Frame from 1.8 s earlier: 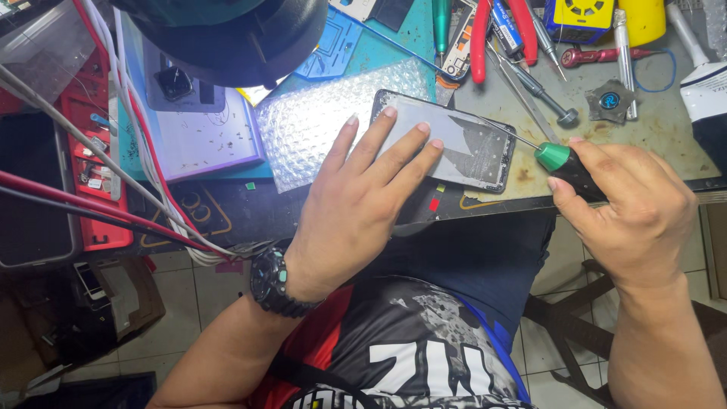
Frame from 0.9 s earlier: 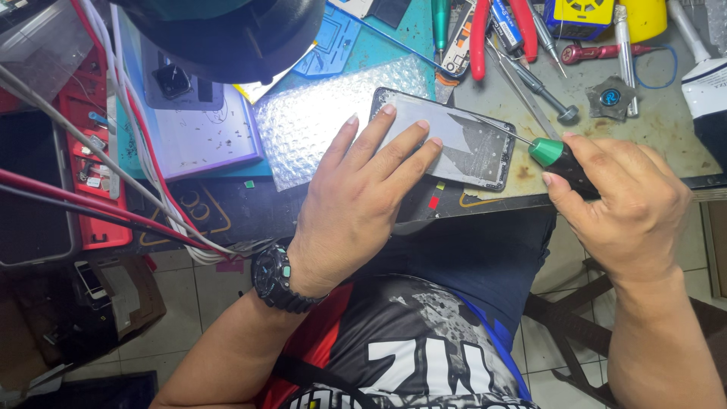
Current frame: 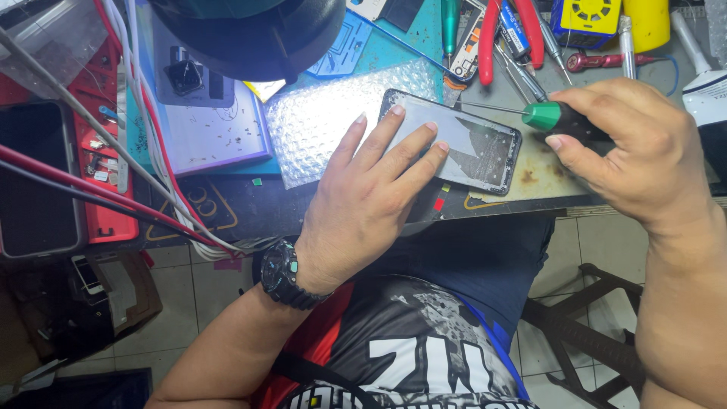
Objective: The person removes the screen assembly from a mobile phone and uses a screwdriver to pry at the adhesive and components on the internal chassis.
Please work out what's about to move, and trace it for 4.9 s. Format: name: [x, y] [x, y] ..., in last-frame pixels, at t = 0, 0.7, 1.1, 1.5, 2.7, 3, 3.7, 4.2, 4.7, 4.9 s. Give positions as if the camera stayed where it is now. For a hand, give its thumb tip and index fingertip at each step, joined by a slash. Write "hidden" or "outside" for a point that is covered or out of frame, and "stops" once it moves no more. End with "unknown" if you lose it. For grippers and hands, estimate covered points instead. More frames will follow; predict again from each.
gray phone chassis with black rim: [449, 142] [465, 145] [465, 145] [465, 145] [445, 145] stops
green and black screwdriver: [553, 117] [559, 156] [554, 158] [551, 156] [505, 101] [507, 98] [507, 113] [506, 119] [503, 123] [502, 115]
left hand: [411, 186]/[441, 142] [455, 104]/[461, 94] [456, 89]/[459, 81] [426, 204]/[409, 200] [414, 199]/[427, 156] [413, 198]/[426, 158] [403, 144]/[407, 117] [396, 85]/[396, 84] [393, 162]/[379, 166] [397, 218]/[410, 190]
right hand: [549, 140]/[562, 101] [555, 174]/[573, 137] [548, 176]/[568, 139] [547, 175]/[566, 140] [507, 124]/[515, 80] [510, 122]/[516, 79] [503, 138]/[519, 98] [503, 143]/[521, 101] [501, 146]/[518, 104] [498, 142]/[516, 98]

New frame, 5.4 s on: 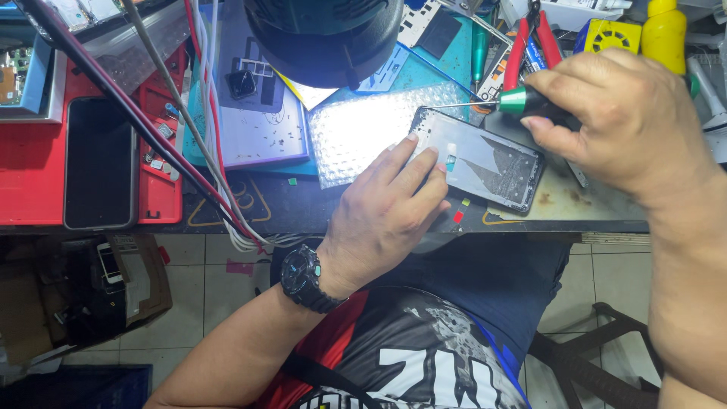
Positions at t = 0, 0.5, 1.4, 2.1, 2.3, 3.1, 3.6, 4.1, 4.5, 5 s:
gray phone chassis with black rim: [475, 160] [475, 164] [467, 179] [425, 186] [431, 183] [418, 188] stops
green and black screwdriver: [524, 102] [523, 82] [525, 110] [517, 125] [527, 132] [541, 129] [525, 122] [517, 119] [535, 116] [521, 101]
left hand: [440, 207]/[443, 171] [438, 202]/[443, 178] [468, 234]/[477, 216] [455, 263]/[429, 209] [470, 271]/[447, 203] [417, 283]/[418, 215] stops
right hand: [530, 127]/[536, 84] [533, 109]/[527, 60] [533, 138]/[537, 92] [518, 150]/[527, 109] [522, 159]/[536, 117] [541, 155]/[551, 113] [530, 149]/[534, 107] [522, 146]/[527, 105] [538, 142]/[544, 102] [528, 125]/[530, 81]

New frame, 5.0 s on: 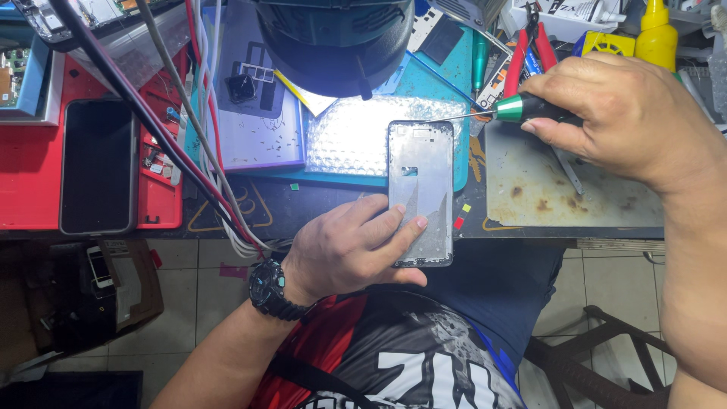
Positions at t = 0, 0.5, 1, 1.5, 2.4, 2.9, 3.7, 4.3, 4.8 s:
gray phone chassis with black rim: [421, 193] [420, 192] [421, 193] [420, 194] [466, 163] [466, 167] [466, 169] [513, 170] [476, 199]
green and black screwdriver: [521, 108] [503, 106] [497, 107] [528, 113] [596, 212] [534, 297] [507, 222] [574, 223] [520, 271]
bubble wrap pouch: [383, 137] [383, 137] [383, 137] [383, 137] [383, 137] [383, 137] [383, 137] [405, 135] [399, 138]
left hand: [422, 285]/[419, 221] [422, 284]/[418, 220] [424, 284]/[419, 220] [423, 285]/[419, 221] [490, 245]/[483, 188] [445, 281]/[448, 278] [417, 244]/[427, 215] [421, 215]/[422, 167] [464, 213]/[457, 161]
right hand: [529, 131]/[530, 89] [513, 129]/[511, 87] [507, 128]/[506, 86] [534, 137]/[539, 95] [586, 231]/[605, 193] [534, 319]/[541, 272] [456, 247]/[524, 184] [530, 243]/[554, 197] [473, 284]/[526, 223]

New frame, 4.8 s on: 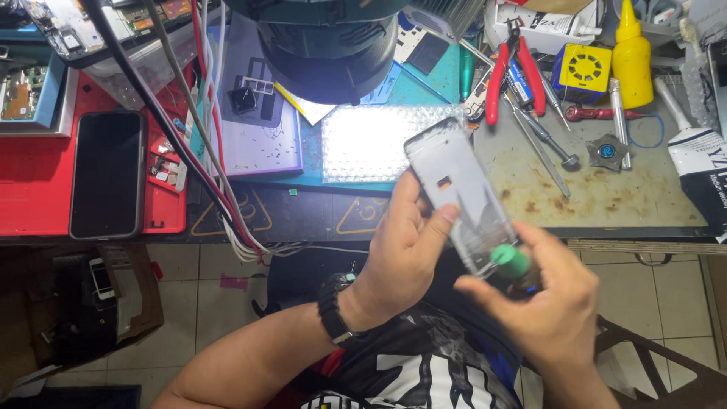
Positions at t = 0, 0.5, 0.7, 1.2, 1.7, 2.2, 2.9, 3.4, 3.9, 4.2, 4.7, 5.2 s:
gray phone chassis with black rim: [463, 198] [503, 233] [513, 237] [520, 242] [519, 241] stops
green and black screwdriver: [513, 269] [615, 261] [595, 260] [582, 263] [580, 262] [576, 252] [566, 239] [564, 233] [572, 239] [586, 244] [600, 216] [599, 216]
left hand: [455, 213]/[447, 165] [517, 271]/[485, 157] [512, 275]/[499, 155] [510, 277]/[493, 157] [509, 275]/[492, 159] stops
right hand: [469, 283]/[518, 223] [600, 277]/[618, 238] [590, 276]/[608, 237] [573, 278]/[592, 244] [569, 279]/[587, 246] [567, 268]/[582, 235] [559, 257]/[574, 221] [558, 251]/[570, 215] [568, 257]/[580, 222] [581, 260]/[595, 223] [597, 238]/[602, 198] [599, 237]/[601, 198]

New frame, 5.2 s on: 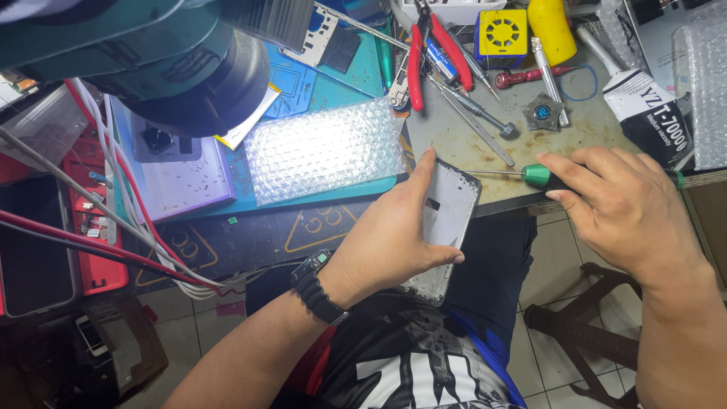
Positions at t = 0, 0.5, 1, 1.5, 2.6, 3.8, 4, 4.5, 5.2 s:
gray phone chassis with black rim: [445, 227] [447, 228] [480, 192] [482, 189] [486, 183] [470, 169] stops
green and black screwdriver: [546, 177] [552, 170] [582, 219] [594, 226] [619, 218] [618, 234] [616, 226] [605, 214] [608, 218]
left hand: [457, 259]/[423, 144] [459, 261]/[427, 144] [447, 232]/[488, 134] [444, 216]/[493, 188] [460, 210]/[518, 192] [504, 238]/[521, 202] stops
right hand: [551, 197]/[543, 159] [556, 193]/[554, 151] [580, 237]/[586, 196] [595, 247]/[601, 206] [616, 238]/[623, 200] [622, 253]/[626, 216] [620, 246]/[621, 211] [611, 237]/[610, 200] [611, 239]/[612, 203]

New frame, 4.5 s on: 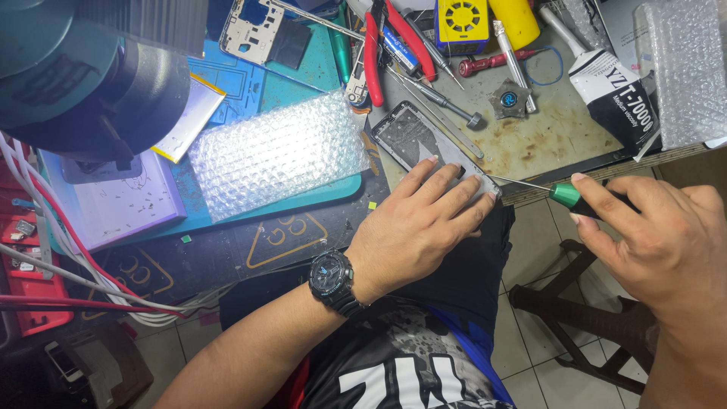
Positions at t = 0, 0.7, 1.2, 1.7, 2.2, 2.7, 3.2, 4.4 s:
green and black screwdriver: [575, 198] [578, 201] [554, 175] [557, 179] [558, 181] [536, 154] [520, 142] [492, 115]
left hand: [471, 231]/[490, 193] [469, 231]/[488, 193] [461, 232]/[485, 192] [462, 234]/[483, 191] [461, 234]/[484, 191] [455, 231]/[479, 190] [456, 231]/[476, 190] [452, 228]/[473, 189]
right hand: [582, 220]/[578, 183] [582, 221]/[581, 186] [557, 201]/[556, 161] [560, 203]/[556, 164] [561, 204]/[559, 165] [542, 178]/[537, 140] [525, 162]/[521, 125] [498, 135]/[492, 99]

